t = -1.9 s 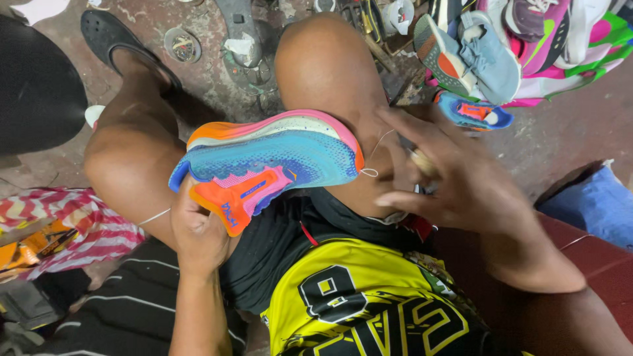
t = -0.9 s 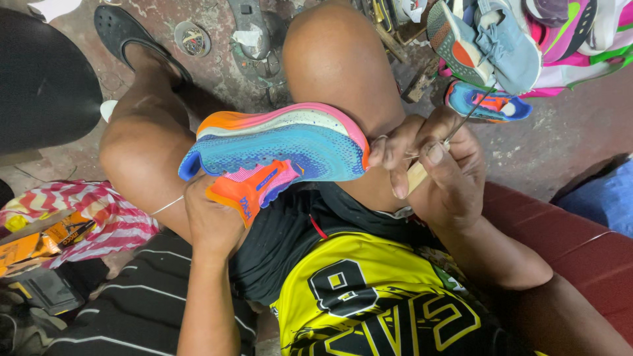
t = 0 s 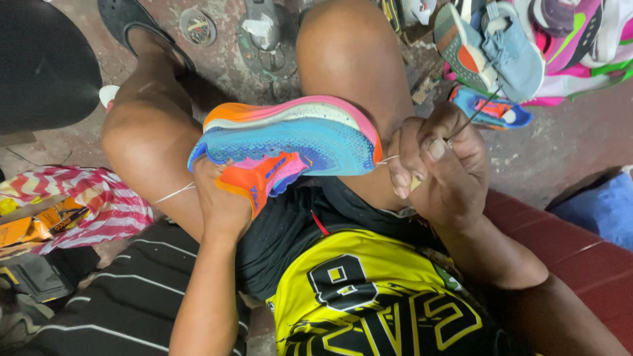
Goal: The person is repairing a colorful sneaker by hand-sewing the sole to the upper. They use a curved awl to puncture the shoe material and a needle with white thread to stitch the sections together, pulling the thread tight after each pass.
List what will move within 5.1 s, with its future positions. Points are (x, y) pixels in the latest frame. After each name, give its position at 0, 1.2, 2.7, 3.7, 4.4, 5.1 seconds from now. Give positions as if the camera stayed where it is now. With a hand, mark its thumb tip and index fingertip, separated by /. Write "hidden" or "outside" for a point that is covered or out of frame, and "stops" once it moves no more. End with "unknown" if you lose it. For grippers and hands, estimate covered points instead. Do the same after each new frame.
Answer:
blue, orange and pink sneaker: (287, 146) (295, 152) (265, 156) (259, 148) (251, 145) (246, 145)
wooden-handled awl: (443, 146) (513, 102) (413, 124) (385, 186) (363, 192) (359, 189)
white thread: (389, 159) (416, 151) (358, 135) (127, 187) stops
left hand: (261, 151)/(268, 141) (196, 197)/(173, 176) (258, 151)/(261, 143) (248, 142)/(253, 136) (240, 143)/(239, 139) (236, 145)/(237, 142)
right hand: (433, 145)/(429, 153) (498, 85)/(491, 77) (366, 148)/(368, 141) (379, 194)/(359, 163) (346, 193)/(322, 172) (344, 191)/(321, 170)

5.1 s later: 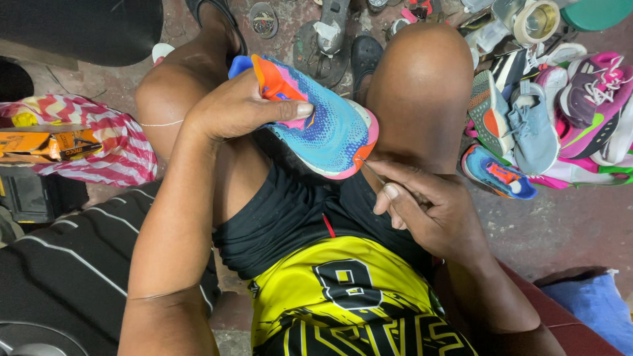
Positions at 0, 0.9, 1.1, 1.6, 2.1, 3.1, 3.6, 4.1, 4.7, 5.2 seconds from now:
blue, orange and pink sneaker: (307, 121) (304, 118) (305, 118) (305, 117) (305, 116) (317, 110) (314, 112) (317, 112) (311, 102) (307, 103)
wooden-handled awl: (405, 191) (404, 187) (404, 187) (404, 186) (403, 185) (429, 174) (439, 168) (439, 170) (427, 164) (421, 156)
left hand: (306, 115)/(301, 115) (303, 114)/(300, 113) (304, 113)/(301, 113) (303, 113)/(299, 112) (303, 112)/(301, 111) (318, 129)/(316, 115) (325, 168)/(323, 134) (320, 153)/(340, 119) (321, 138)/(337, 109) (321, 143)/(336, 122)
right hand: (390, 189)/(374, 163) (386, 185)/(370, 157) (388, 183)/(372, 157) (386, 182)/(370, 156) (387, 179)/(371, 152) (423, 175)/(406, 143) (437, 173)/(417, 146) (438, 172)/(421, 148) (429, 166)/(409, 139) (420, 168)/(403, 136)

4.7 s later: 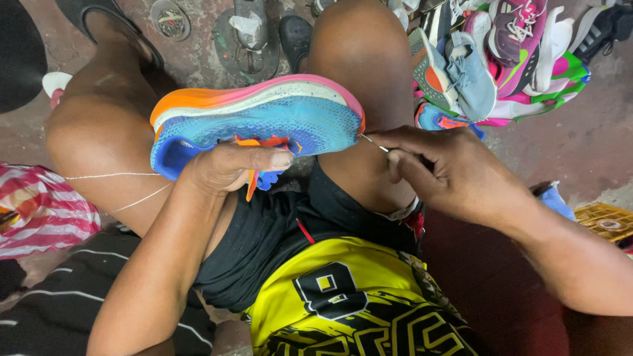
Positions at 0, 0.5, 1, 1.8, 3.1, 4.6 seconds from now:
blue, orange and pink sneaker: (259, 121) (252, 124) (247, 125) (249, 132) (342, 113) (310, 136)
wooden-handled awl: (398, 155) (390, 150) (383, 153) (396, 146) (542, 129) (542, 129)
white thread: (114, 175) (114, 175) (114, 175) (114, 175) (212, 162) hidden
left hand: (281, 160)/(290, 122) (283, 167)/(292, 138) (281, 168)/(289, 142) (282, 169)/(292, 138) (166, 183)/(114, 156) (292, 186)/(285, 170)
right hand: (401, 160)/(374, 135) (393, 166)/(368, 137) (391, 160)/(376, 148) (370, 160)/(367, 148) (381, 146)/(388, 147) (321, 194)/(329, 184)

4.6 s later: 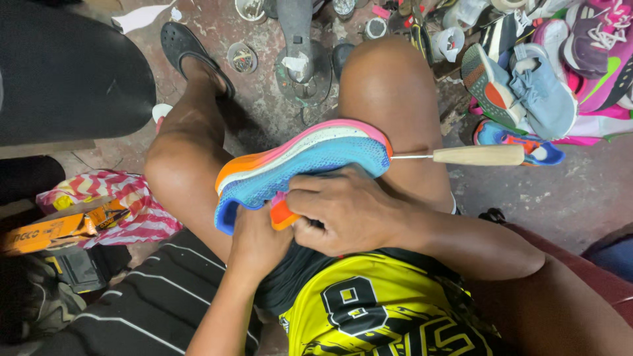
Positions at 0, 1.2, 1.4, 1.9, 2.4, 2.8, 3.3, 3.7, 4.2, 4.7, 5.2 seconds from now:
blue, orange and pink sneaker: (302, 166) (282, 172) (290, 161) (296, 155) (299, 150) (287, 157) (295, 175) (294, 173) (293, 175) (296, 173) (299, 174)
wooden-handled awl: (460, 155) (457, 143) (445, 136) hidden hidden hidden (411, 155) (394, 161) (485, 145) (497, 126) (476, 111)
left hand: (293, 208)/(288, 193) (350, 165)/(354, 139) (363, 153)/(368, 126) (369, 144)/(375, 116) (371, 145)/(379, 116) (372, 138)/(382, 110) (305, 168)/(313, 143) (296, 189)/(306, 172) (293, 183)/(308, 155) (294, 180)/(308, 156) (287, 183)/(302, 162)
right hand: (298, 221)/(303, 212) (422, 182)/(402, 159) (432, 173)/(405, 160) (434, 171)/(428, 148) (422, 175)/(398, 147) (414, 190)/(394, 160) (446, 192)/(411, 167) (429, 169)/(408, 161) (418, 177)/(404, 152) (429, 158)/(419, 142) (412, 152)/(451, 142)

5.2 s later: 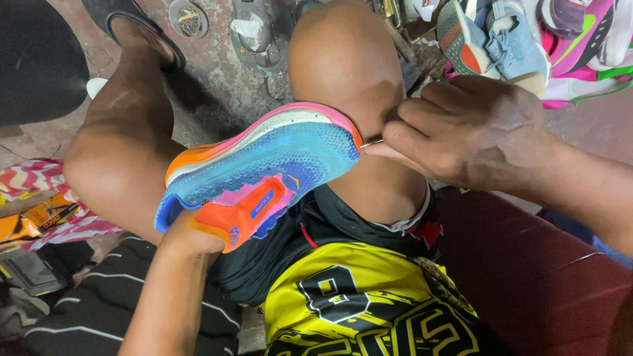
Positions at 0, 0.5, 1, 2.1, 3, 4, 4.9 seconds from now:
blue, orange and pink sneaker: (262, 170) (266, 174) (247, 175) (243, 181) (244, 181) (245, 177) (250, 168)
wooden-handled awl: (445, 114) (413, 142) hidden (443, 169) (435, 170) (431, 168) (435, 132)
white thread: hidden (384, 145) (395, 147) (409, 148) (406, 149) (403, 142) (398, 140)
left hand: (249, 183)/(264, 157) (196, 237)/(189, 227) (387, 176)/(386, 134) (393, 164)/(391, 148) (396, 158)/(390, 146) (398, 153)/(394, 135) (383, 148)/(383, 127)
right hand: (381, 147)/(421, 136) (411, 154)/(446, 138) (403, 150)/(436, 131) (429, 140)/(420, 156) (417, 138)/(408, 152) (413, 134)/(408, 148) (418, 139)/(403, 103)

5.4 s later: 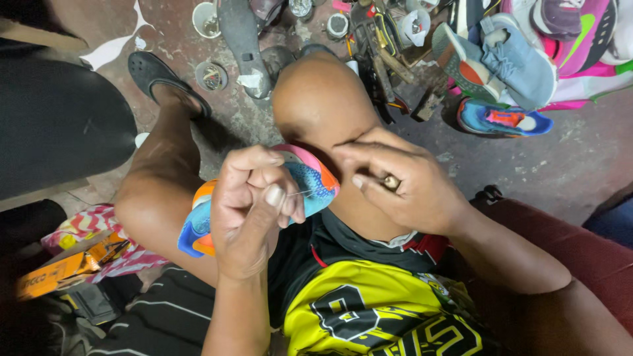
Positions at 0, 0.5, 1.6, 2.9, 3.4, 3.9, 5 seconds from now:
blue, orange and pink sneaker: (297, 190) (297, 190) (297, 190) (297, 190) (226, 260) (233, 244) (289, 208)
wooden-handled awl: (390, 182) (385, 188) (393, 196) hidden hidden hidden (389, 189)
white thread: (302, 192) (289, 199) (337, 196) hidden (331, 177) (330, 176) (242, 264)
left hand: (275, 188)/(273, 158) (262, 197)/(265, 178) (294, 180)/(296, 163) (327, 181)/(292, 132) (363, 233)/(308, 151) (367, 226)/(305, 141) (192, 277)/(194, 274)
right hand: (361, 179)/(342, 152) (350, 191)/(348, 186) (362, 198)/(357, 197) (209, 143)/(209, 122) (409, 112)/(392, 78) (406, 191)/(395, 161) (354, 204)/(362, 170)

